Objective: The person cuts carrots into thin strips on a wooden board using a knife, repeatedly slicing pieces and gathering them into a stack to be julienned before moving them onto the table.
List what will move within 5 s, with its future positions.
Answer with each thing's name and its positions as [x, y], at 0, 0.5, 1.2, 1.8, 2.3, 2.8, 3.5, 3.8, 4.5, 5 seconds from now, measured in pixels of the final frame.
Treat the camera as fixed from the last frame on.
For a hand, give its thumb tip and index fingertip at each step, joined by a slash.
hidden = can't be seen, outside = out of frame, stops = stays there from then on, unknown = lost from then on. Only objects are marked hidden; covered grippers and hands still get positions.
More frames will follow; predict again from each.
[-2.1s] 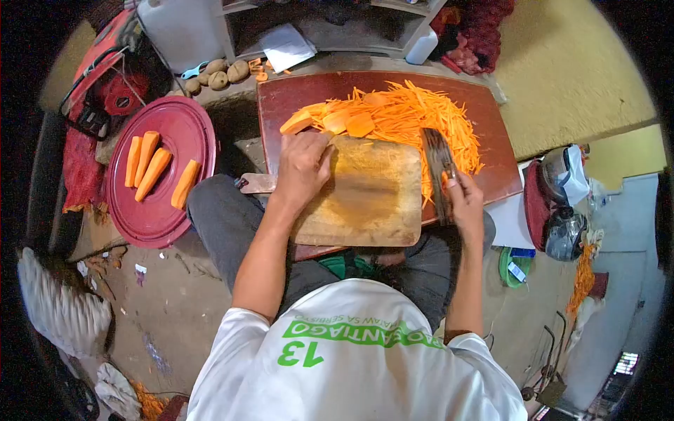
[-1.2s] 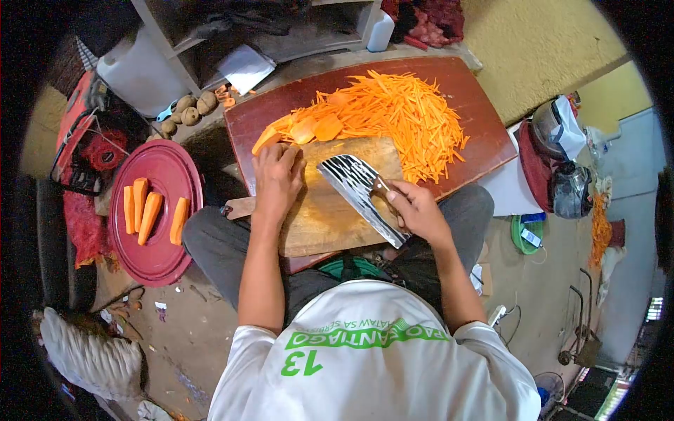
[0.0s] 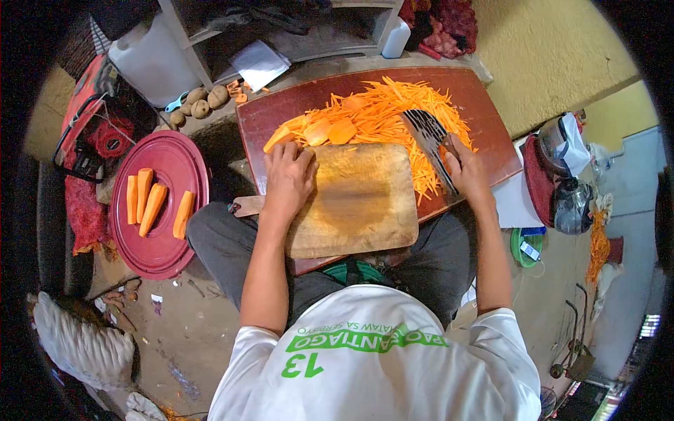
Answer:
cleaver with patterned blade: [432, 142] [445, 139] [402, 164] [401, 164] [403, 166] [399, 169] [401, 172] [399, 173] [378, 207] [371, 198]
stack of carrot slices: [341, 132] [341, 132] [341, 132] [341, 132] [348, 133] [335, 183] [335, 174] [325, 153] [361, 202] [359, 198]
left hand: [312, 165]/[310, 153] [314, 166]/[311, 153] [313, 165]/[310, 153] [337, 146]/[330, 133] [341, 141]/[350, 125] [328, 201]/[331, 183] [339, 186]/[334, 159] [332, 166]/[327, 143] [369, 219]/[363, 201] [359, 221]/[366, 203]
right hand: [448, 155]/[452, 135] [460, 149]/[464, 131] [424, 186]/[427, 161] [415, 193]/[418, 166] [413, 193]/[418, 170] [410, 195]/[412, 172] [409, 195]/[410, 170] [408, 198]/[408, 173] [403, 247]/[399, 221] [390, 238]/[389, 210]

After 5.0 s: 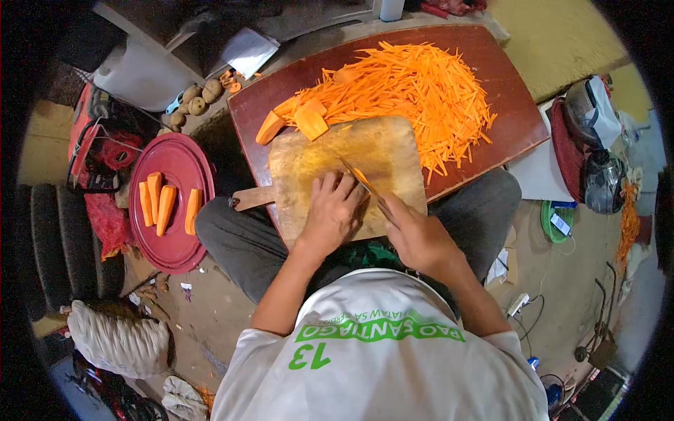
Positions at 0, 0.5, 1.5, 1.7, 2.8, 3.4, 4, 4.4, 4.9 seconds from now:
cleaver with patterned blade: [364, 183] [357, 176] [354, 180] [354, 186] [356, 190] [351, 195] [341, 183] [339, 181] [348, 191]
stack of carrot slices: [356, 181] [356, 183] [354, 188] [354, 190] [353, 194] [351, 195] stops
left hand: [358, 207]/[362, 187] [356, 204]/[359, 186] [351, 207]/[356, 188] [352, 207]/[356, 190] [347, 207]/[349, 192] [344, 209]/[345, 194] stops
right hand: [388, 227]/[386, 196] [380, 212]/[376, 182] [377, 217]/[373, 187] [375, 222]/[372, 195] [378, 225]/[372, 198] [371, 229]/[368, 205] [363, 212]/[358, 187] [362, 210]/[360, 186] [368, 225]/[361, 196]

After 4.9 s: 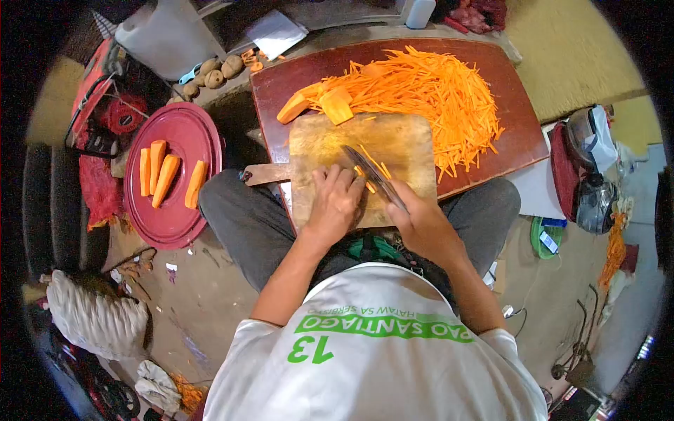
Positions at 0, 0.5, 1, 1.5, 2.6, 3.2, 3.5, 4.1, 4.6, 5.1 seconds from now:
cleaver with patterned blade: [373, 175] [373, 182] [369, 180] [379, 182] [408, 132] [455, 126] [453, 132] [411, 145] [410, 152] [442, 146]
stack of carrot slices: [366, 180] [367, 182] [367, 182] [369, 180] hidden hidden hidden [415, 138] [414, 139] hidden
left hand: [360, 195]/[362, 181] [359, 199]/[360, 185] [358, 201]/[359, 184] [350, 181]/[350, 176] [335, 164]/[331, 161] [345, 169]/[341, 169] [346, 171]/[341, 171] [348, 162]/[344, 151] [396, 142]/[396, 107] [440, 104]/[447, 81]
right hand: [388, 210]/[384, 181] [391, 213]/[387, 189] [390, 211]/[386, 189] [405, 214]/[401, 192] [432, 155]/[426, 137] [464, 154]/[465, 131] [464, 159]/[461, 145] [409, 183]/[419, 160] [407, 185]/[416, 160] [437, 173]/[444, 150]

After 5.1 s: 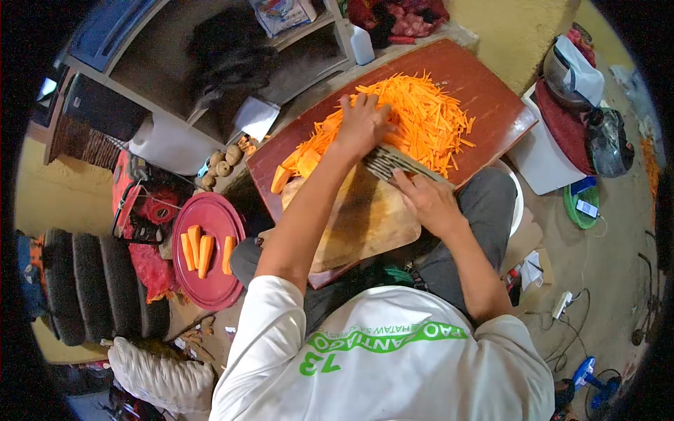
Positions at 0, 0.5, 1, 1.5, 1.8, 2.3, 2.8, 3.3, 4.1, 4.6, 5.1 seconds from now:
cleaver with patterned blade: [396, 167] [377, 185] [375, 183] [363, 189] [347, 219] [344, 212] [336, 208] [331, 204] [332, 210] [321, 207] [319, 207]
stack of rectangular carrot slices: [309, 163] [310, 170] [316, 178] [344, 218] [341, 223] [344, 216] [343, 214] [341, 215] [343, 218] [339, 219] [342, 224]
left hand: [390, 129]/[386, 105] [319, 177]/[303, 161] [328, 187]/[311, 167] [353, 228]/[342, 217] [349, 230]/[346, 217] [348, 232]/[346, 218] [348, 235]/[346, 217] [346, 240]/[345, 219] [344, 241]/[342, 221] [343, 241]/[341, 222] [340, 245]/[340, 225]
right hand: [403, 193]/[398, 171] [391, 214]/[389, 193] [391, 213]/[391, 196] [387, 218]/[383, 195] [372, 246]/[366, 220] [363, 239]/[360, 219] [357, 230]/[354, 214] [354, 226]/[348, 209] [351, 232]/[347, 214] [342, 227]/[338, 211] [339, 227]/[337, 213]

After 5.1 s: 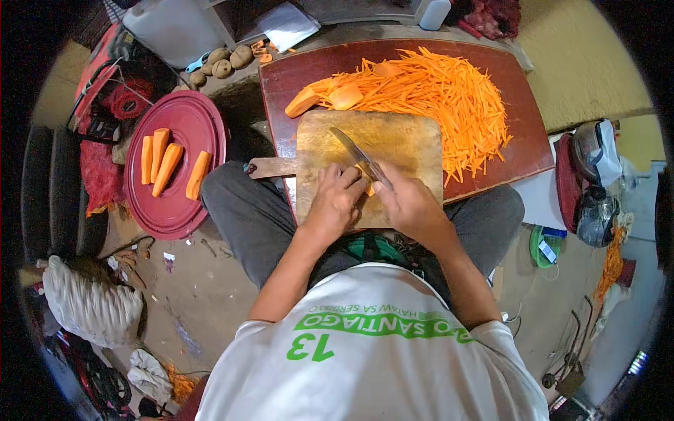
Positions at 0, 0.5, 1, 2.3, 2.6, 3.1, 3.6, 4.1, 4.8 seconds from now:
cleaver with patterned blade: [360, 157] [366, 166] [371, 179] [358, 171] [348, 160] [346, 161] [357, 162] [356, 184] [482, 101]
left hand: [356, 206]/[366, 184] [359, 200]/[364, 183] [360, 199]/[364, 183] [354, 205]/[358, 184] [354, 205]/[358, 184] [349, 197]/[354, 181] [348, 195]/[352, 184] [332, 175]/[329, 173] [343, 177]/[338, 177]
right hand: [379, 190]/[377, 171] [384, 193]/[380, 174] [388, 208]/[384, 188] [379, 199]/[375, 180] [371, 189]/[368, 172] [365, 186]/[363, 164] [375, 181]/[371, 163] [379, 210]/[375, 194] [490, 126]/[492, 110]

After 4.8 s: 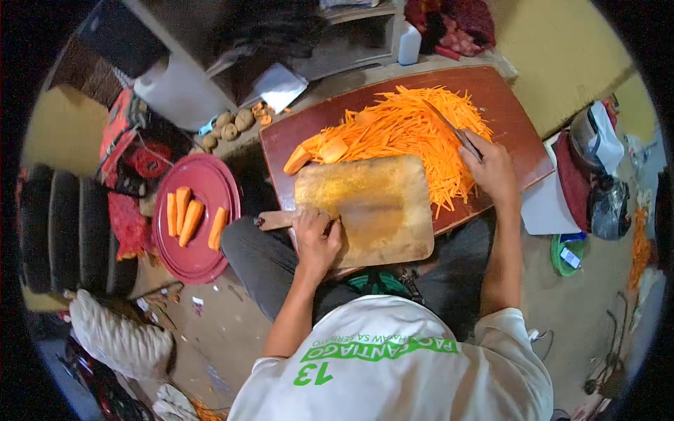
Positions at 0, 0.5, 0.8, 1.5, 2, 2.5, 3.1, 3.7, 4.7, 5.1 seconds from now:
cleaver with patterned blade: [451, 128] [434, 136] [445, 155] [408, 166] [405, 176] [401, 177] [400, 177] [402, 178] [401, 178] [398, 172]
rounded carrot slices: [333, 149] [333, 149] [333, 150] [332, 150] [329, 145] [335, 150] [329, 148] [335, 149] [341, 185] [357, 207]
left hand: [335, 223]/[331, 223] [431, 146]/[427, 131] [437, 135]/[437, 118] [330, 146]/[322, 129] [342, 155]/[332, 141] [333, 151]/[327, 143] [335, 150]/[330, 139] [341, 147]/[329, 132] [354, 192]/[343, 172] [367, 219]/[359, 192]
right hand: [462, 151]/[464, 134] [451, 174]/[454, 151] [450, 178]/[453, 169] [426, 198]/[429, 185] [423, 200]/[428, 190] [422, 202]/[428, 195] [423, 204]/[429, 197] [423, 203]/[427, 197] [423, 205]/[426, 197] [417, 197]/[420, 187]

